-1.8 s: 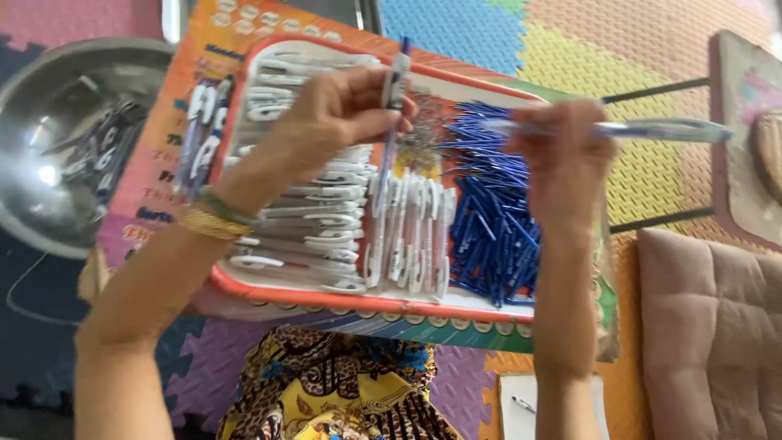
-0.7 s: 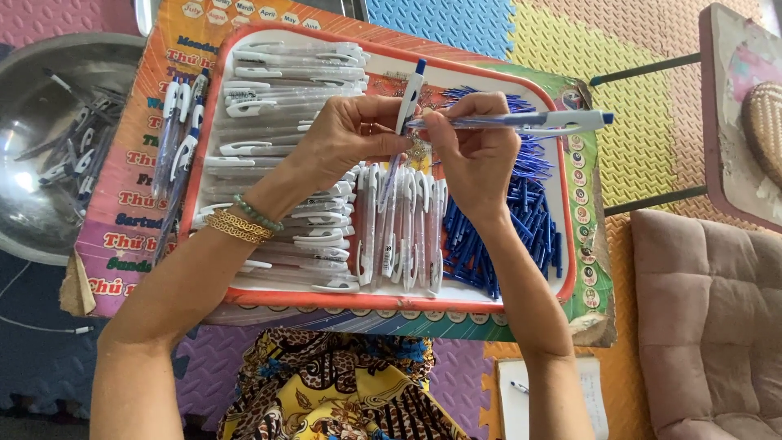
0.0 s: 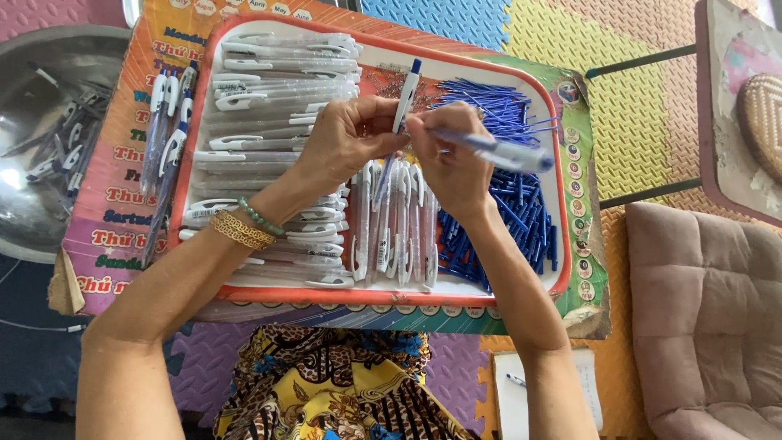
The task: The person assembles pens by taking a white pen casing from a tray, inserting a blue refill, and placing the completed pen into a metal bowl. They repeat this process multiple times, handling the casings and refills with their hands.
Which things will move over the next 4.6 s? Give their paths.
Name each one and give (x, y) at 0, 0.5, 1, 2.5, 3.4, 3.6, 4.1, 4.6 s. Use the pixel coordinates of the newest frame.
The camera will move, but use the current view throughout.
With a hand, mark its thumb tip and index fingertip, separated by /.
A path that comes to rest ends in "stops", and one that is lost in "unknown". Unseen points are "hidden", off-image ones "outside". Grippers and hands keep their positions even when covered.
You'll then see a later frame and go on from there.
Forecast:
blue and white retractable pen: (479, 144) (527, 94) (494, 65) (585, 74) (572, 84) (573, 85) (590, 84) (563, 82)
clear pen with white clip: (397, 130) (404, 141) (405, 176) (395, 137) (446, 215) (442, 225) (441, 234) (441, 234)
blue plastic pen plunger: (415, 66) (439, 75) (447, 121) hidden hidden hidden hidden hidden
left hand: (411, 140)/(412, 107) (410, 155)/(427, 125) (410, 184)/(433, 119) (376, 153)/(387, 137) (444, 206)/(451, 169) (430, 222)/(440, 197) (408, 125)/(403, 129) (200, 58)/(188, 62)
right hand: (411, 120)/(427, 126) (485, 87)/(466, 85) (450, 114)/(439, 123) (548, 89)/(537, 103) (540, 95)/(527, 102) (541, 95)/(529, 102) (559, 95)/(547, 103) (548, 107)/(545, 108)

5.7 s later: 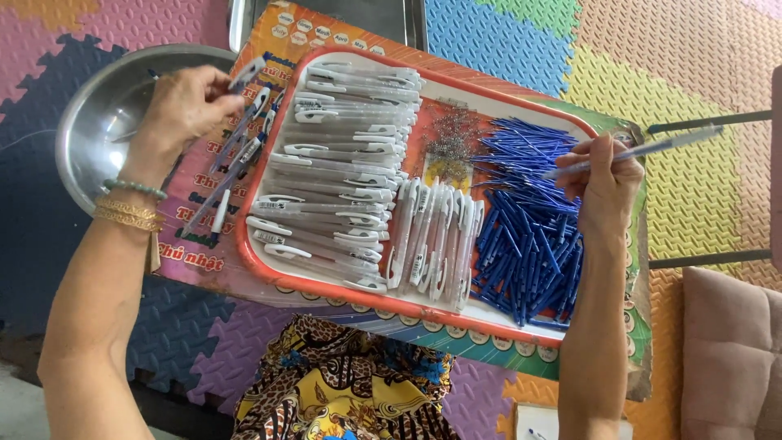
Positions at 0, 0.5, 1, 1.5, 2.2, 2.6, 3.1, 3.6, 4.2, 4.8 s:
blue and white retractable pen: (635, 153) (586, 182) (569, 193) (565, 189) (487, 254) (569, 143) (682, 129) (636, 189) (562, 142) (571, 140)
clear pen with white clip: (235, 88) (434, 147) (465, 173) (464, 175) (454, 181) (451, 215) (439, 231) (449, 186) (443, 90) (407, 95)
blue plastic pen plunger: (266, 57) (463, 92) (496, 122) (493, 122) (489, 126) (510, 180) (595, 148) hidden hidden hidden
thin blue ink refill: hidden hidden hidden hidden hidden hidden hidden hidden (508, 154) (496, 138)
left hand: (241, 104)/(236, 100) (443, 169)/(450, 136) (477, 193)/(488, 155) (478, 191)/(485, 162) (473, 192)/(476, 168) (465, 226)/(486, 201) (454, 237)/(498, 185) (452, 197)/(468, 182) (470, 119)/(469, 114) (454, 100)/(441, 85)
right hand: (604, 135)/(575, 150) (522, 166)/(534, 164) (490, 168)/(506, 167) (496, 167)/(506, 166) (482, 187)/(486, 189) (507, 164)/(493, 170) (639, 122)/(613, 141) (589, 193)/(565, 194) (518, 162)/(509, 163) (532, 156)/(524, 158)

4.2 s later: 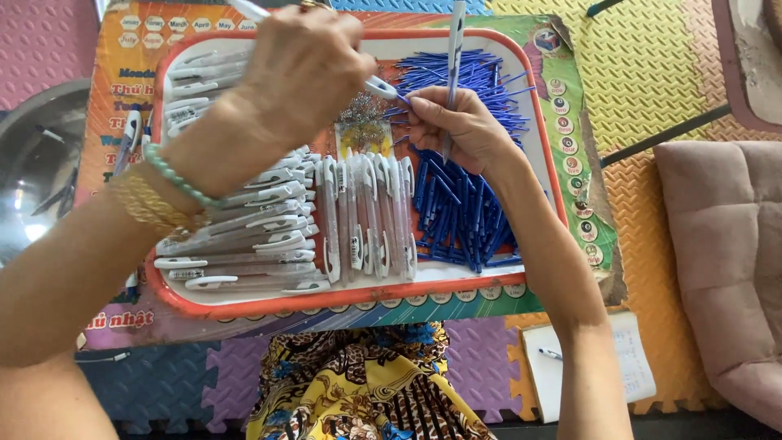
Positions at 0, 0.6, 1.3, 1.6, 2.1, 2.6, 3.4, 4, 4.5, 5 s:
blue and white retractable pen: (455, 67) (471, 60) (458, 71) (503, 64) (514, 52) (511, 59) (469, 88) (420, 96) (394, 175) (420, 43)
clear pen with white clip: (318, 49) (280, 68) (235, 52) (235, 52) hidden hidden hidden hidden hidden hidden
clear pen with white clip: (126, 149) (126, 149) (126, 149) (126, 149) (126, 149) (124, 158) (249, 106) (314, 128) (318, 134) (326, 158)
blue plastic pen plunger: hidden hidden hidden hidden hidden hidden (239, 11) (318, 47) (323, 53) (356, 87)
thin blue ink refill: (404, 100) (393, 84) (395, 109) hidden hidden hidden hidden hidden hidden hidden
left hand: (350, 74)/(347, 69) (316, 60)/(300, 46) (362, 129)/(339, 127) (364, 106)/(336, 105) (106, 76)/(94, 94) (121, 163)/(114, 168) (260, 117)/(262, 97) (328, 135)/(330, 86) (331, 137)/(328, 97) (342, 163)/(354, 121)
right hand: (417, 105)/(409, 109) (437, 92)/(431, 96) (431, 101)/(423, 104) (489, 78)/(508, 96) (501, 73)/(504, 63) (498, 74)/(495, 67) (380, 105)/(373, 89) (328, 107)/(338, 97) (328, 126)/(331, 130) (367, 76)/(345, 81)

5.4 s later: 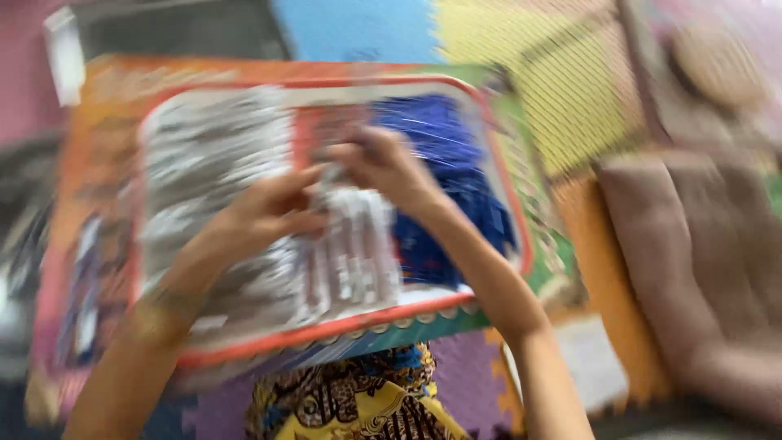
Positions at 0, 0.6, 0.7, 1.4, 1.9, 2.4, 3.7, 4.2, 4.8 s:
blue and white retractable pen: (364, 120) (322, 149) (335, 130) (380, 156) (378, 147) (384, 146) (407, 225) (411, 173) (416, 201)
clear pen with white clip: (315, 202) (327, 214) (326, 204) (309, 206) (313, 191) (327, 194) (334, 219) (335, 210) (338, 209)
left hand: (325, 222)/(340, 176) (326, 230)/(347, 185) (328, 222)/(341, 169) (324, 204)/(339, 166) (330, 196)/(346, 162) (336, 195)/(354, 168) (336, 225)/(359, 219) (349, 211)/(366, 187) (354, 220)/(359, 193)
right hand: (329, 149)/(327, 156) (342, 168)/(351, 166) (348, 155)/(373, 164) (355, 159)/(370, 175) (359, 154)/(384, 169) (363, 164)/(384, 204) (378, 212)/(389, 207) (385, 178)/(395, 225) (393, 193)/(403, 203)

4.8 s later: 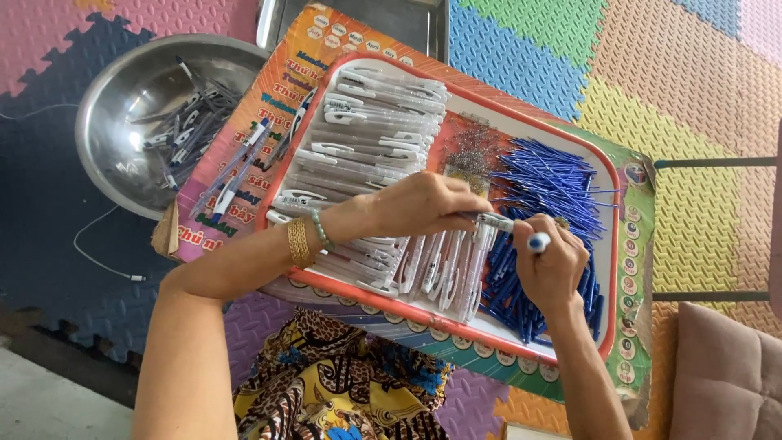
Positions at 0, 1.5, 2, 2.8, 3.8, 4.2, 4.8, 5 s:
blue and white retractable pen: (538, 242) (549, 230) (513, 254) (542, 232) (543, 232) (570, 210) (588, 253) (573, 245)
clear pen with white clip: (464, 215) (465, 220) (464, 227) (465, 221) (458, 224) (452, 241) (459, 216) (457, 214)
left hand: (475, 231)/(491, 210) (477, 231)/(483, 217) (472, 235)/(479, 222) (473, 232)/(482, 214) (464, 237)/(482, 213) (461, 255)/(485, 223) (461, 232)/(480, 210) (459, 229)/(472, 205)
right hand: (521, 225)/(521, 238) (526, 224)/(511, 254) (503, 235)/(508, 239) (516, 231)/(510, 247) (516, 225)/(504, 235) (526, 217)/(513, 210) (526, 216)/(509, 226) (492, 217)/(503, 219)

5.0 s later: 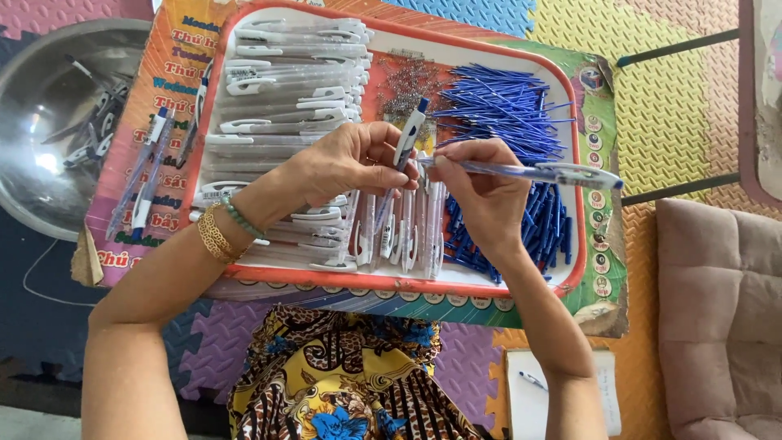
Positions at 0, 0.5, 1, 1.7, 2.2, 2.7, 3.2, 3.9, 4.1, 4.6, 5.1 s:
blue and white retractable pen: (523, 172) (510, 171) (513, 182) (512, 86) (537, 72) (531, 73) (518, 83) (471, 125) (661, 80) (546, 153) (519, 77)
clear pen with white clip: (400, 165) (399, 165) (410, 165) (413, 196) (406, 203) (409, 202) (401, 209) (394, 186) (386, 181) (390, 167) (420, 71)
blue plastic pen plunger: (423, 105) (419, 103) (429, 100) (452, 128) (467, 147) (468, 145) (463, 155) (449, 167) hidden hidden hidden
left hand: (404, 181)/(415, 151) (409, 184)/(419, 153) (421, 180)/(431, 152) (425, 204)/(445, 176) (418, 214)/(451, 150) (418, 212)/(450, 147) (402, 216)/(447, 158) (408, 198)/(441, 159) (398, 195)/(429, 160) (406, 181)/(436, 146) (456, 106)/(445, 108)
right hand: (433, 161)/(446, 160) (422, 161)/(435, 155) (425, 159)/(439, 155) (463, 129)/(446, 134) (488, 112)/(470, 138) (493, 116)/(479, 131) (482, 128)/(465, 144) (460, 147)/(458, 163) (614, 113)/(564, 130) (545, 181)/(556, 202) (502, 104)/(467, 115)

